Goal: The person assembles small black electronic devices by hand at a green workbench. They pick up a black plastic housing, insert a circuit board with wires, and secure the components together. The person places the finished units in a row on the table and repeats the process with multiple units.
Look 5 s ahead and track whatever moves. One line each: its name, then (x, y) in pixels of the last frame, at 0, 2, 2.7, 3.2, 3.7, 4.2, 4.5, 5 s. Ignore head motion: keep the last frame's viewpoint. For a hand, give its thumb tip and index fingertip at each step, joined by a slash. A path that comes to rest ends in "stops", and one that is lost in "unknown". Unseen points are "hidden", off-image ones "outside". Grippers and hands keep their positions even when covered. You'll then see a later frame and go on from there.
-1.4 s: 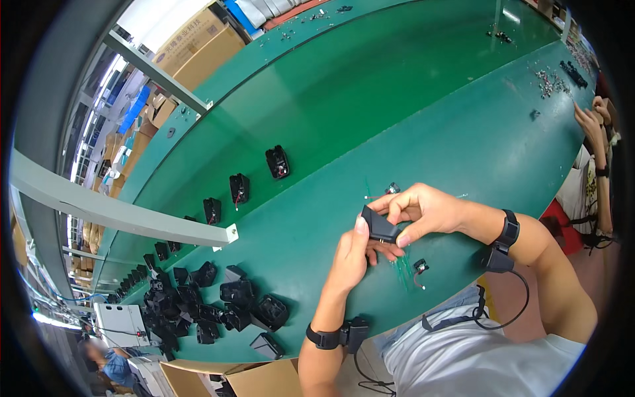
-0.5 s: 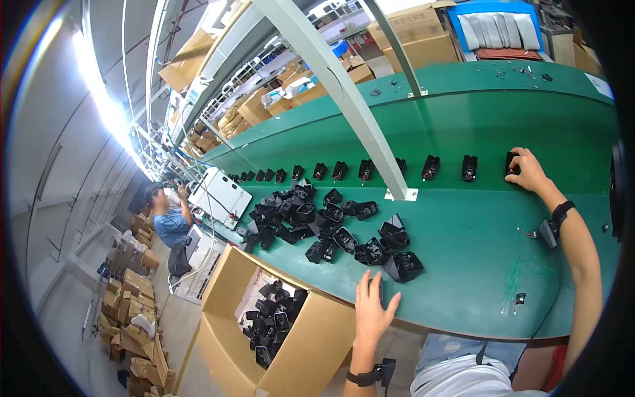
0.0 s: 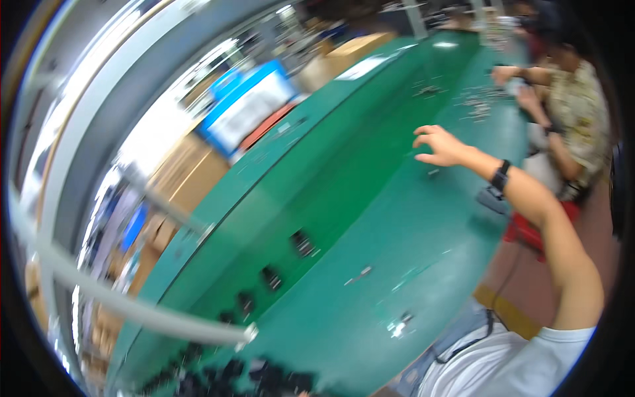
black plastic housing: hidden (363, 297) (364, 295) (363, 292) (360, 290) (353, 293) (352, 290) (367, 301)
small circuit board with wires: (434, 173) (355, 272) (356, 289) (360, 289) (355, 287) (353, 290) (351, 292) hidden
left hand: outside/(304, 393) (387, 301)/(350, 278) (391, 300)/(351, 278) (391, 300)/(349, 277) (391, 301)/(350, 276) (381, 297)/(335, 272) (381, 298)/(340, 274) (398, 300)/(354, 278)
right hand: (420, 159)/(418, 146) (376, 282)/(370, 279) (384, 298)/(378, 295) (385, 295)/(380, 295) (376, 295)/(372, 295) (375, 304)/(362, 291) (377, 304)/(363, 293) (374, 291)/(369, 301)

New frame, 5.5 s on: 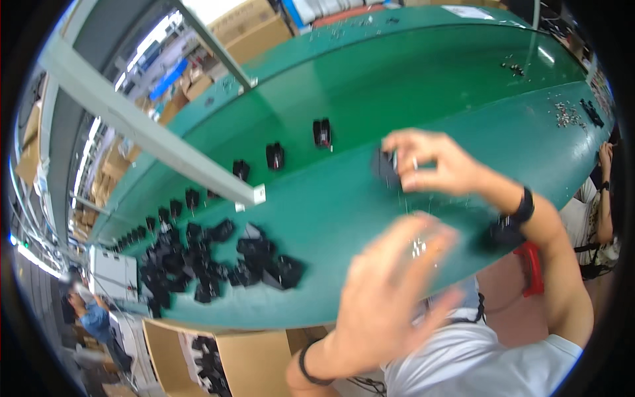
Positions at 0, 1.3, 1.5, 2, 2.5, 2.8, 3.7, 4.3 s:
black plastic housing: (386, 166) (332, 124) stops
black plastic housing: (256, 248) (276, 233) (367, 201) (404, 212) (399, 215) (403, 219) (409, 217) (389, 147)
small circuit board with wires: hidden (431, 247) (425, 225) (413, 209) (414, 217) (415, 218) (420, 216) hidden
left hand: (452, 292)/(445, 230) (295, 241)/(262, 207) (380, 229)/(353, 176) (400, 230)/(395, 179) (366, 202)/(405, 205) (372, 202)/(408, 208) (377, 200)/(404, 227) (333, 234)/(330, 235)
right hand: (405, 191)/(401, 176) (437, 258)/(427, 248) (431, 231)/(424, 225) (415, 217)/(406, 210) (420, 228)/(414, 218) (417, 226)/(413, 217) (421, 243)/(417, 227) (399, 165)/(397, 161)

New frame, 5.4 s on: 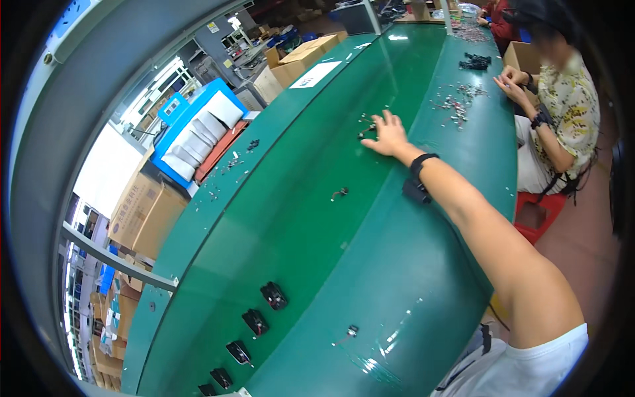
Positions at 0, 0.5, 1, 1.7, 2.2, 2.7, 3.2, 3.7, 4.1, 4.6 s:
black plastic housing: outside outside outside outside (341, 379) (350, 373) (359, 379) (362, 377) (360, 375) (348, 368)
bunch of wired circuit boards: (371, 128) (338, 218) (355, 319) (355, 333) stops
small circuit board with wires: hidden hidden hidden hidden (347, 347) (361, 370) (369, 370) (375, 380) (369, 379) (362, 365)
left hand: outside (366, 395)/(346, 387) outside outside (359, 379)/(324, 363) (363, 383)/(338, 353) (378, 387)/(349, 361) (368, 387)/(356, 350) (358, 385)/(348, 346) (351, 367)/(330, 342)
right hand: (364, 142)/(375, 114) (338, 231)/(333, 218) (348, 332)/(333, 317) (377, 302)/(342, 265) (355, 348)/(345, 343) (372, 369)/(364, 367) (375, 371)/(372, 365) (381, 381)/(377, 377) (372, 380)/(370, 376) (377, 379)/(366, 371)

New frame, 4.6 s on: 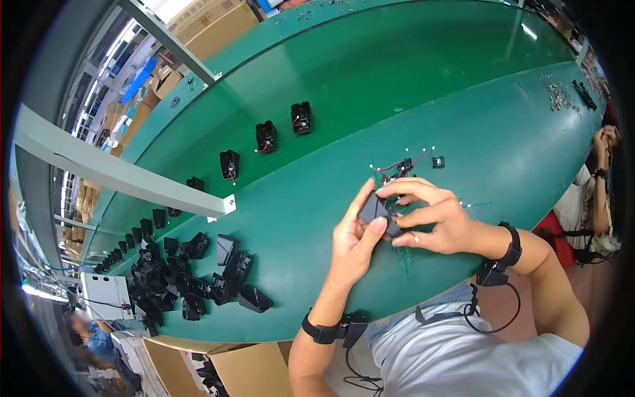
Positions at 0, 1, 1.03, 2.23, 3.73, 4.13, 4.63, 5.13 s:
black plastic housing: (380, 215) (380, 232) (381, 234) (331, 116) stops
black plastic housing: (226, 249) (226, 249) (226, 249) (230, 241) (399, 212) (397, 209) (405, 211) (403, 199)
small circuit board with wires: hidden hidden hidden hidden (407, 179) (408, 204) (409, 220) (405, 215)
left hand: (382, 217)/(368, 181) (371, 215)/(372, 190) (372, 215)/(372, 189) (253, 242)/(236, 226) (410, 237)/(382, 181) (407, 233)/(396, 199) (404, 231)/(400, 209) (405, 228)/(388, 185)
right hand: (398, 248)/(394, 231) (408, 222)/(401, 232) (408, 222)/(400, 232) (399, 163)/(390, 147) (415, 184)/(403, 165) (416, 208)/(412, 202) (420, 221)/(417, 217) (415, 220)/(416, 214)

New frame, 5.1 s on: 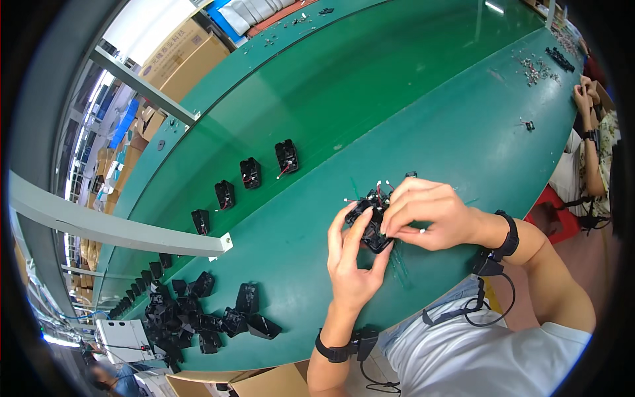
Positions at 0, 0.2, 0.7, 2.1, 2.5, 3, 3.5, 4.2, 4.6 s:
black plastic housing: (370, 226) (372, 225) (375, 225) (305, 154) (294, 165) stops
black plastic housing: (247, 298) (247, 298) (247, 298) hidden (248, 294) (356, 231) (364, 261) (365, 264) (360, 260)
small circuit board with wires: (411, 177) (411, 177) (411, 177) (411, 177) (411, 177) (414, 173) (379, 254) (375, 268) (376, 262)
left hand: (390, 242)/(363, 206) (394, 244)/(348, 203) (392, 245)/(355, 202) (277, 283)/(245, 270) (261, 293)/(238, 284) (371, 236)/(350, 205) (368, 277)/(364, 228) (352, 272)/(365, 231) (357, 258)/(364, 220)
right hand: (395, 236)/(393, 231) (394, 239)/(393, 237) (392, 240)/(386, 235) (317, 177)/(315, 161) (341, 156)/(332, 144) (413, 185)/(409, 173) (390, 255)/(386, 247) (384, 271)/(387, 262) (391, 271)/(387, 259)

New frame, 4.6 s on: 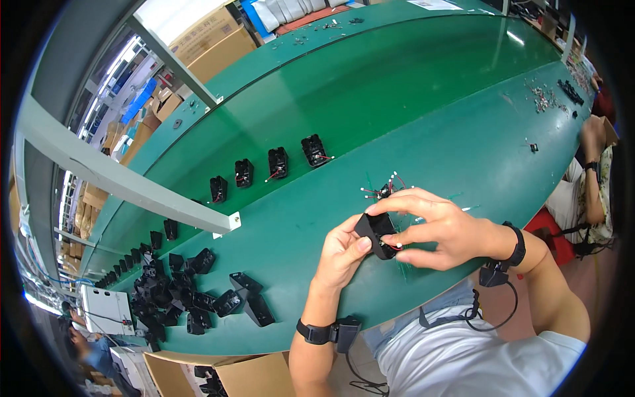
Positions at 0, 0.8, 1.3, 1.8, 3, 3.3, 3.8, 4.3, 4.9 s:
black plastic housing: (378, 235) (381, 225) (372, 253) (355, 205) (333, 136) stops
black plastic housing: (259, 311) (259, 311) (259, 311) (259, 311) (350, 227) (372, 221) (372, 223) (376, 225) (382, 224)
small circuit board with wires: hidden hidden hidden hidden (389, 185) (391, 191) (394, 201) (399, 202) (401, 214)
left hand: (369, 243)/(376, 211) (355, 216)/(384, 246) (387, 251)/(364, 217) (346, 264)/(313, 233) (370, 237)/(345, 209) (385, 231)/(361, 197) (380, 232)/(364, 202) (386, 233)/(371, 203) (396, 240)/(360, 195)
right hand: (401, 256)/(399, 243) (407, 224)/(407, 232) (397, 230)/(378, 237) (373, 227)/(361, 207) (393, 189)/(387, 183) (397, 195)/(392, 190) (401, 202)/(393, 191) (407, 207)/(402, 200) (412, 218)/(404, 213)

